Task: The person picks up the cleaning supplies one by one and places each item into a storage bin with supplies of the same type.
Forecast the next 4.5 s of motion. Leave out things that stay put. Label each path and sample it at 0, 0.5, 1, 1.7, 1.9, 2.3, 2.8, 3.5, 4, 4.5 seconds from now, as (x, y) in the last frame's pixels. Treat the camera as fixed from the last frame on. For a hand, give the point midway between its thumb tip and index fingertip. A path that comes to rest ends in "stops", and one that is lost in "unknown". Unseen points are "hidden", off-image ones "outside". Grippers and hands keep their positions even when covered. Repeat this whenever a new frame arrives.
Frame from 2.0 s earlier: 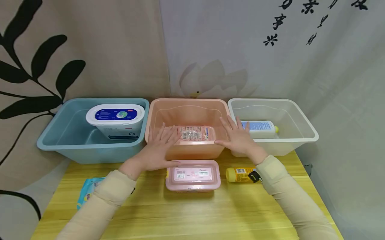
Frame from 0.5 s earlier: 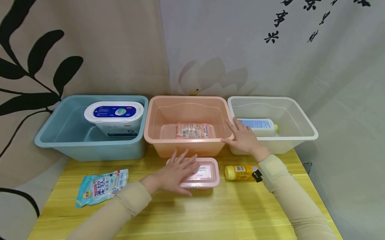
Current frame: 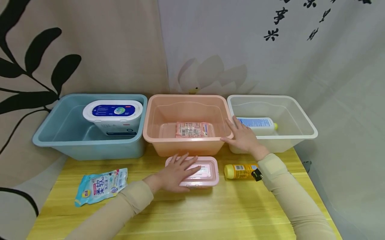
pink plastic box with lid: (192, 172) (192, 172) (191, 173) (186, 171) (184, 170) (173, 163) (157, 157) (130, 147) (102, 136) (98, 117)
left hand: (193, 179) (192, 178) (192, 179) (187, 177) (184, 176) (174, 170) (159, 165) (134, 156) (109, 144) (103, 123)

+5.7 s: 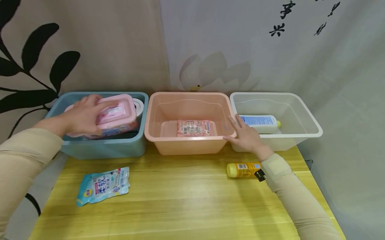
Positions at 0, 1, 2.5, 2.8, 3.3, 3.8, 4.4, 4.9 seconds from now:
pink plastic box with lid: (101, 118) (106, 122) (111, 128) stops
left hand: (108, 118) (113, 125) (119, 128) (118, 124) (117, 123) (112, 134) (105, 152) (104, 169)

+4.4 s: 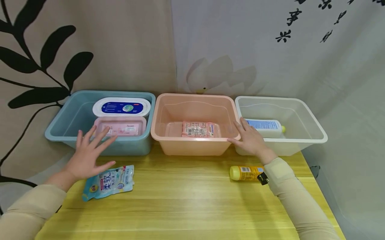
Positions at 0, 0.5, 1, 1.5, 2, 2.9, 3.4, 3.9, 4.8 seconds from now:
light blue refill pouch: (109, 182) (109, 182) (109, 182) (109, 182) (111, 179) (113, 177) (114, 172) (117, 170) (124, 163)
left hand: (114, 149) (111, 165) (113, 175) (118, 181) (121, 178) (122, 176) (123, 171) (127, 170) (135, 164)

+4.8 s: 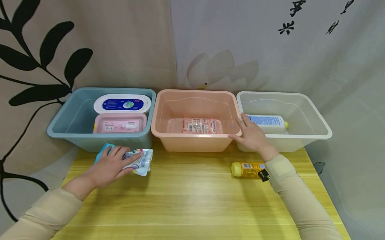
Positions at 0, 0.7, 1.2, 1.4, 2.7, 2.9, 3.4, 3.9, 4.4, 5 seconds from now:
light blue refill pouch: (124, 159) (130, 146) (137, 133) (139, 129) (164, 118) (167, 117) (175, 115) (181, 116) (181, 117) (181, 120)
left hand: (135, 161) (140, 148) (147, 137) (149, 132) (174, 118) (177, 117) (186, 115) (191, 116) (191, 118) (190, 120)

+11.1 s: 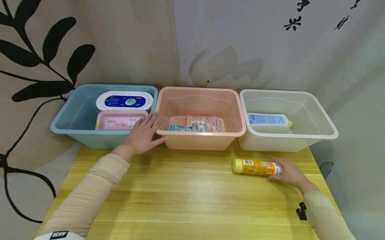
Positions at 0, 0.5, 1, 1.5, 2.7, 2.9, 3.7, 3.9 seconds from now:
yellow cleaner bottle: (262, 168) (263, 169) (265, 165) (274, 162) (292, 146) (295, 141) (292, 118) (289, 116)
right hand: (265, 168) (268, 170) (273, 167) (283, 163) (304, 147) (308, 142) (302, 120) (299, 119)

